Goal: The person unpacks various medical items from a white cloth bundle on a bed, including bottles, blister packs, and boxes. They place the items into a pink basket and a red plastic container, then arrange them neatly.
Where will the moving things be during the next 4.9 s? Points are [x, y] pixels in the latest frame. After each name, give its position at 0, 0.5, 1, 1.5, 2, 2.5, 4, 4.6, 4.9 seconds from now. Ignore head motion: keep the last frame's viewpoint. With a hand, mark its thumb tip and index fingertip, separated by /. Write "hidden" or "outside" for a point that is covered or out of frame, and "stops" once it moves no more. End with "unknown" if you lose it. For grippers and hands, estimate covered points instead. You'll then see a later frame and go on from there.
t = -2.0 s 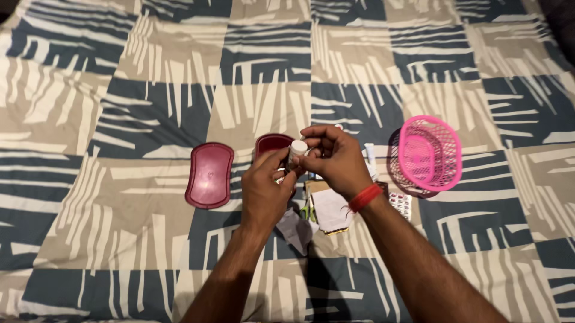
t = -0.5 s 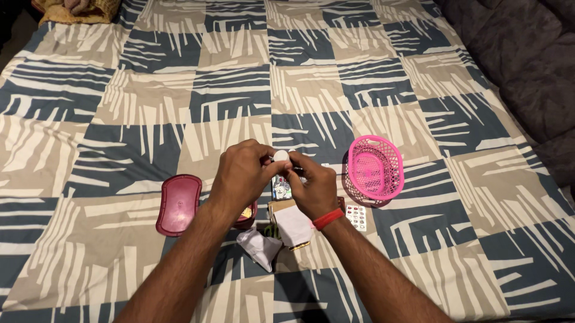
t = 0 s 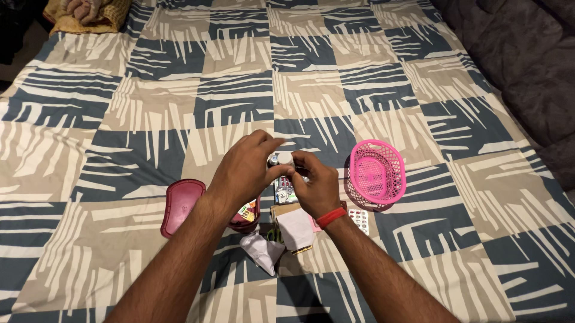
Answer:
small white pill bottle: [287, 167] [288, 166] [292, 164] [283, 175] [285, 189] [282, 174] [269, 187] [270, 199] [266, 194]
white bottle cap: [284, 158] [280, 151] [236, 154] [280, 167] [285, 180] [278, 166] [267, 184] [269, 195] [268, 193]
left hand: [288, 171]/[280, 143] [286, 156]/[278, 150] [224, 150]/[242, 151] [288, 173]/[279, 158] [279, 183]/[293, 173] [282, 169]/[271, 170] [264, 185]/[270, 179] [264, 212]/[263, 196] [257, 203]/[254, 185]
right hand: [293, 169]/[293, 155] [289, 173]/[290, 158] [293, 173]/[292, 159] [287, 178]/[284, 164] [285, 191]/[283, 192] [281, 180]/[278, 168] [275, 188]/[273, 168] [266, 201]/[271, 203] [265, 188]/[277, 187]

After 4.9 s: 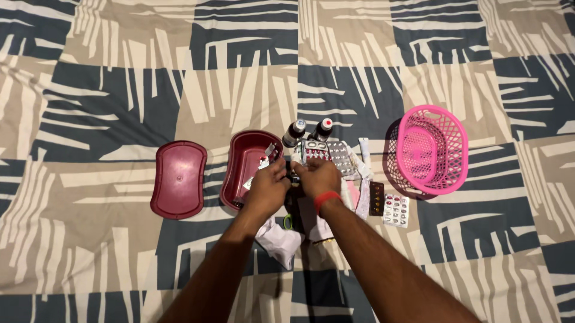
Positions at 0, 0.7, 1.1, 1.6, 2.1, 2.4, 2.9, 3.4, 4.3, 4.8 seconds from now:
small gold foil blister piece: hidden hidden hidden [282, 205] [289, 206] [289, 209] [294, 203] [299, 203] [316, 182] [316, 182]
left hand: [286, 183]/[282, 159] [259, 184]/[261, 181] [262, 193]/[256, 186] [276, 205]/[277, 200] [280, 208]/[281, 202] [274, 202]/[285, 206] [287, 200]/[287, 195] [294, 203]/[290, 202] [274, 165]/[272, 143] [259, 169]/[259, 163]
right hand: [296, 165]/[310, 163] [296, 203]/[292, 203] [295, 210]/[290, 211] [291, 197]/[287, 198] [298, 201]/[293, 201] [298, 210]/[295, 205] [306, 209]/[303, 200] [310, 205]/[306, 207] [331, 198]/[330, 190] [334, 202]/[329, 197]

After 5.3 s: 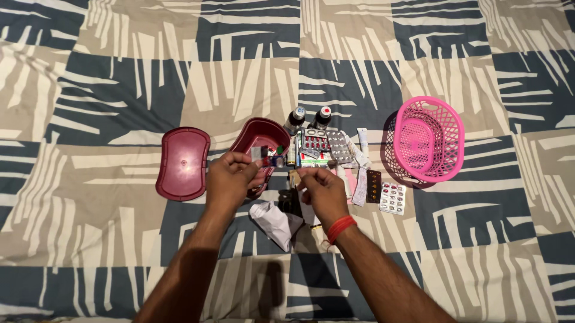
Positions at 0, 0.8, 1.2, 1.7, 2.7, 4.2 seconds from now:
silver blister pack of blue and red capsules: [266, 157] [281, 177] [287, 190] [286, 186] [322, 160] [323, 163]
small silver and green blister piece: hidden hidden hidden hidden [252, 173] [304, 179]
left hand: [259, 164]/[253, 163] [271, 181]/[269, 180] [262, 189]/[271, 183] [273, 194]/[272, 179] [247, 176]/[251, 167] [294, 177]/[290, 168]
right hand: [303, 176]/[297, 175] [305, 177]/[301, 182] [306, 192]/[301, 185] [310, 191]/[302, 184] [341, 171]/[338, 163] [316, 178]/[307, 184]

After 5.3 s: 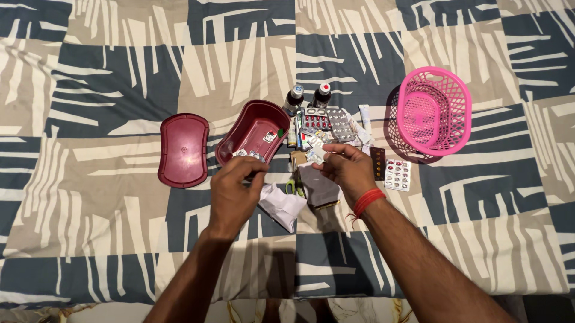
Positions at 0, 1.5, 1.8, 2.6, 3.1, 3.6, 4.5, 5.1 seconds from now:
small silver and green blister piece: [316, 154] hidden hidden hidden hidden hidden [332, 175] [332, 175]
tiny silver blister piece with red tablet: [270, 136] [264, 126] [284, 152] [299, 164] [305, 165] [332, 158] hidden hidden
dark green single-tablet blister: [280, 133] [280, 133] [280, 133] [280, 133] [280, 133] [280, 133] [276, 141] [283, 154]
left hand: [263, 172]/[265, 167] [264, 127]/[262, 131] [279, 142]/[285, 146] [292, 159]/[295, 156] [297, 168]/[295, 164] [284, 168]/[281, 165] [275, 142]/[278, 135] [277, 155]/[278, 155]
right hand: [328, 155]/[324, 149] [308, 151]/[307, 150] [305, 145]/[298, 146] [306, 171]/[304, 164] [312, 170]/[314, 166] [335, 158]/[338, 155] [326, 180]/[323, 179] [300, 158]/[291, 156]

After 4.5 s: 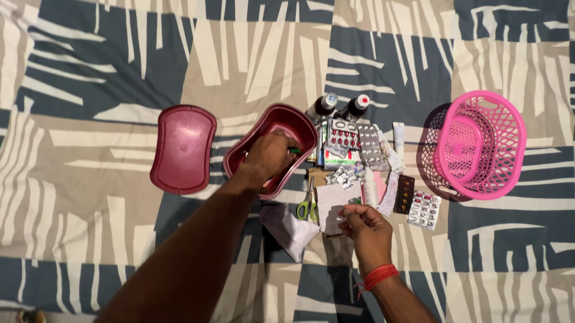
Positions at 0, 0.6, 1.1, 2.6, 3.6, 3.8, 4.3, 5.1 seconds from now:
maroon plastic container: [270, 150] [270, 150] [270, 150] [270, 150] [267, 159] [254, 161] [253, 163] [257, 171]
dark green single-tablet blister: [294, 150] [302, 173] [334, 193] [335, 196] [331, 177] stops
dark blister strip with white printed back: [256, 172] [256, 172] [256, 172] [256, 172] [256, 172] [256, 172] [237, 182] [238, 186]
left hand: [293, 156]/[298, 146] [297, 182]/[298, 179] [331, 222]/[331, 196] [338, 230]/[337, 210] [258, 214]/[262, 205] [251, 219]/[252, 208] [234, 225]/[238, 214] [227, 221]/[226, 210]
right hand: [349, 212]/[345, 209] [327, 193]/[316, 188] [346, 211]/[343, 210] [353, 215]/[350, 219] [311, 208]/[306, 208] [271, 187]/[268, 179] [246, 199]/[241, 168] [242, 192]/[251, 184]

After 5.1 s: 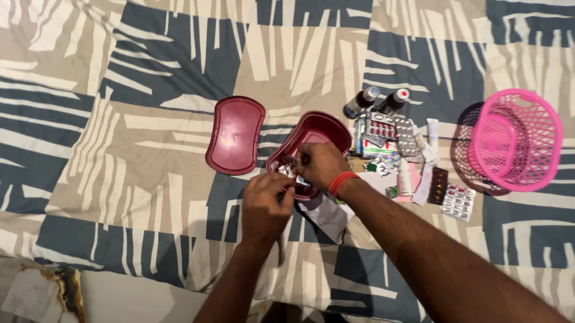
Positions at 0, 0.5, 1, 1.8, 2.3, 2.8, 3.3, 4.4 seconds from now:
maroon plastic container: [310, 153] [357, 193] stops
dark blister strip with white printed back: [292, 166] [410, 175] [482, 212] [484, 214] [476, 215] [475, 215] [470, 217] [406, 207]
gold and silver blister piece with red pills: [286, 174] [357, 184] [374, 185] [377, 184] [372, 193] [386, 198] [391, 203] [376, 205]
left hand: [288, 190]/[288, 180] [358, 184]/[353, 168] [368, 189]/[365, 168] [376, 194]/[373, 201] [370, 199]/[361, 193] [385, 204]/[384, 189] [389, 196]/[381, 183] [371, 206]/[373, 202]
right hand: [297, 170]/[305, 163] [381, 168]/[390, 174] [444, 186]/[448, 200] [456, 191]/[448, 194] [457, 200]/[458, 187] [457, 199]/[445, 181] [448, 202]/[449, 177] [399, 197]/[392, 194]

